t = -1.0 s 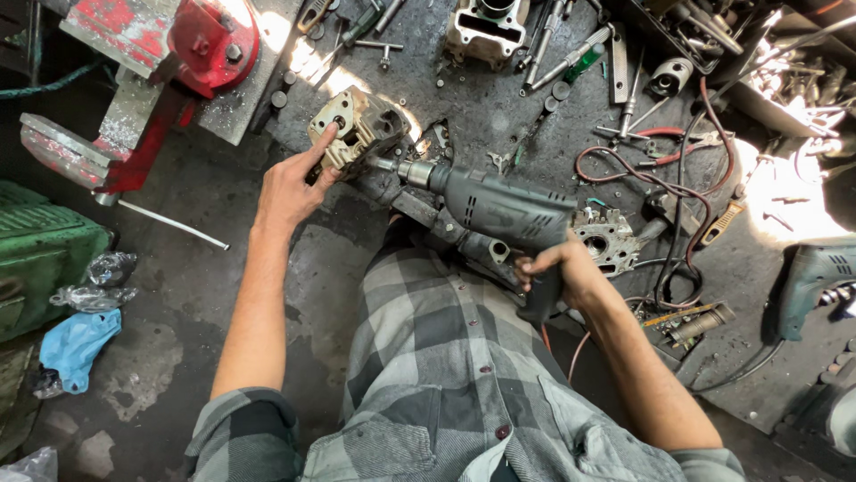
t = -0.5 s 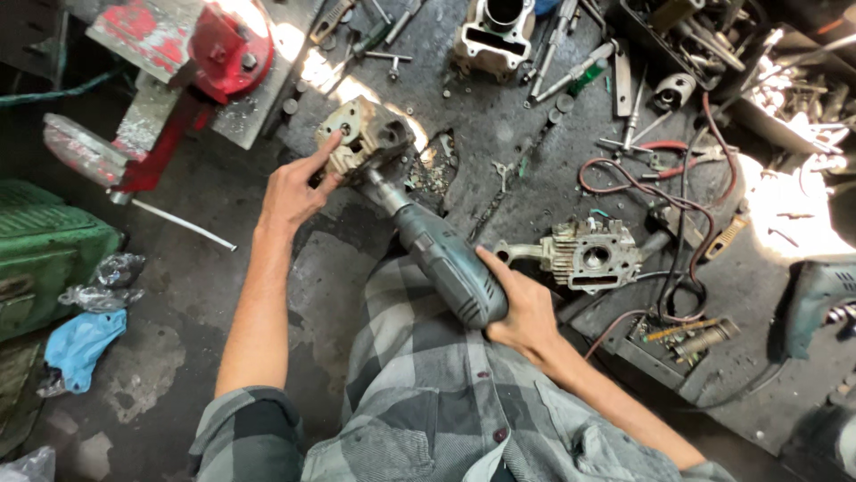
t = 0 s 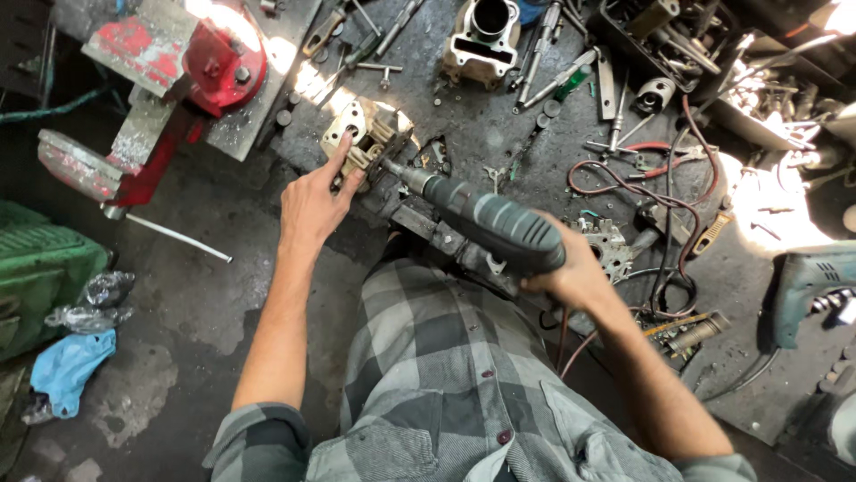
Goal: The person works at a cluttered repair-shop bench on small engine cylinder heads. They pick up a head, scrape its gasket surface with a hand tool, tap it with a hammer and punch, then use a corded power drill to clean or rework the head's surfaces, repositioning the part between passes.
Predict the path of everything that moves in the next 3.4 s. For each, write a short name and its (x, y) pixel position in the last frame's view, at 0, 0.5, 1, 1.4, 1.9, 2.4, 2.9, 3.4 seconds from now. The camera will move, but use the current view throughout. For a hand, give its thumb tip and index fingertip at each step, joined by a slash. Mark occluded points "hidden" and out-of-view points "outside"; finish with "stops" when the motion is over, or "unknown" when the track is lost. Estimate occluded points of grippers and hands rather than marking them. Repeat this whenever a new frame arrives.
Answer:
grey-green corded power drill: (498, 225) (440, 268) (487, 254) (568, 260) (530, 274) (506, 226) (515, 126) (536, 151)
beige cylinder head with curved intake pipe: (365, 139) (365, 138) (362, 143) (353, 119) (374, 143) (381, 141) (380, 143) (389, 139)
left hand: (360, 174)/(349, 133) (363, 174)/(351, 133) (359, 217)/(322, 177) (302, 131)/(287, 115) (389, 155)/(400, 109) (384, 119)/(374, 100) (385, 125)/(378, 106) (395, 127)/(393, 114)
right hand: (527, 286)/(519, 220) (485, 333)/(466, 244) (506, 317)/(524, 255) (574, 338)/(604, 276) (546, 345)/(567, 281) (546, 291)/(548, 228) (593, 165)/(556, 132) (599, 204)/(576, 169)

